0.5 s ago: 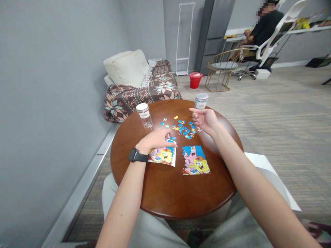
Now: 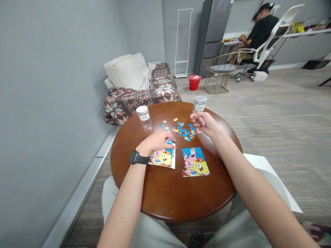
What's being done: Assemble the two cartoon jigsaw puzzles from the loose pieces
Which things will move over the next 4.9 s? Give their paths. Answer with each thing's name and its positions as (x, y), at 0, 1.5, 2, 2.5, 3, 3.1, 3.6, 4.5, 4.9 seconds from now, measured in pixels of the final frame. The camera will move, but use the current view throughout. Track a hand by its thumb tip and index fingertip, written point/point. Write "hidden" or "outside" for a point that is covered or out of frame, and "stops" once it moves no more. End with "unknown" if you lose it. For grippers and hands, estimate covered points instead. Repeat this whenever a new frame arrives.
blue jigsaw piece: hidden (190, 126) (188, 128) (186, 127) (188, 129) (188, 129) (184, 122) (179, 128) (178, 130)
left hand: (175, 146)/(174, 143) (176, 143)/(176, 137) (177, 143)/(176, 137) (177, 144)/(177, 137) (176, 143)/(176, 137) (176, 143)/(176, 136) (176, 142)/(177, 137) (180, 136)/(178, 133) (178, 137)/(180, 134)
right hand: (196, 119)/(206, 121) (189, 126)/(189, 124) (189, 130)/(188, 128) (188, 129)/(186, 127) (188, 129)/(188, 129) (188, 130)/(189, 129) (183, 125)/(183, 124) (181, 133)/(178, 129) (181, 132)/(178, 130)

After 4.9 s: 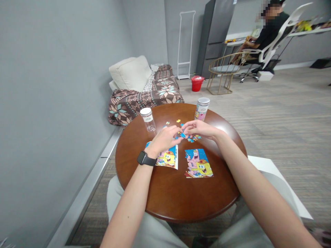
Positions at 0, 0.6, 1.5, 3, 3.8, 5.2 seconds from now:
blue jigsaw piece: (181, 131) (183, 149) (185, 152) (187, 152) (184, 152) (184, 152)
left hand: (181, 139)/(183, 135) (181, 152)/(181, 150) (183, 154)/(181, 153) (185, 154)/(182, 153) (179, 138)/(175, 143) (172, 137)/(167, 140)
right hand: (184, 134)/(181, 131) (183, 140)/(186, 143) (184, 144)/(188, 149) (184, 144)/(188, 149) (186, 127)/(188, 130) (187, 132)/(188, 133)

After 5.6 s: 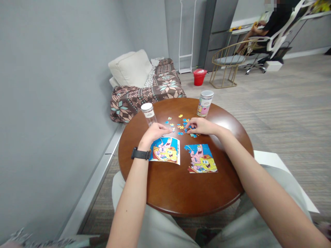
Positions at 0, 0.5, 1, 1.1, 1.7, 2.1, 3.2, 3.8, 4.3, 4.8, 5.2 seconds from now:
left hand: (173, 132)/(170, 134) (172, 132)/(168, 135) (171, 131)/(167, 135) (171, 132)/(167, 135) (172, 131)/(167, 135) (172, 130)/(167, 135) (180, 136)/(175, 143) (177, 136)/(178, 137) (178, 135)/(179, 137) (180, 135)/(176, 142) (178, 135)/(178, 134)
right hand: (187, 133)/(186, 130) (193, 129)/(187, 129) (193, 129)/(189, 129) (196, 128)/(189, 129) (200, 128)/(189, 128) (199, 126)/(190, 126) (201, 122)/(195, 120) (190, 129)/(186, 128) (188, 132)/(185, 131) (189, 132)/(188, 132) (189, 131)/(188, 130)

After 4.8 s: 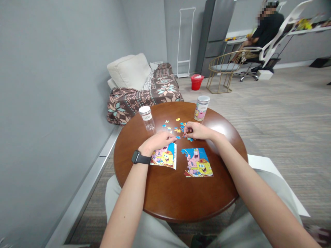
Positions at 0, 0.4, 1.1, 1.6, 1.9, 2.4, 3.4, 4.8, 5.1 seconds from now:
left hand: (177, 139)/(173, 146) (175, 138)/(175, 138) (175, 137)/(170, 145) (175, 138)/(175, 142) (174, 138)/(176, 140) (174, 138)/(175, 141) stops

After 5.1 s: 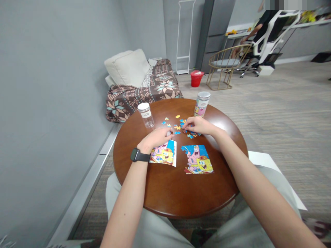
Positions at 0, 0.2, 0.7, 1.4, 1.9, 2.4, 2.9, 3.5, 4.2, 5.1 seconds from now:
left hand: (173, 136)/(173, 137) (173, 136)/(172, 137) (174, 135)/(171, 138) (174, 135)/(174, 136) (174, 135)/(173, 134) (173, 135)/(172, 136) (173, 135)/(173, 136) (173, 136)/(173, 136) (173, 136)/(172, 136) (171, 138)/(162, 142)

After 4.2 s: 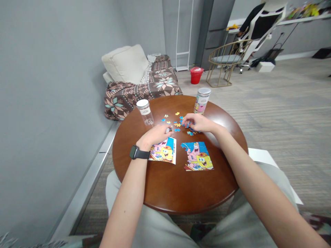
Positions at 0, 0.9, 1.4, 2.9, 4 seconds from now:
left hand: (172, 133)/(172, 133) (171, 135)/(161, 139) stops
right hand: (191, 126)/(183, 126) (186, 127)/(183, 126) (189, 125)/(183, 125) (183, 124)/(182, 124) (188, 125)/(185, 124)

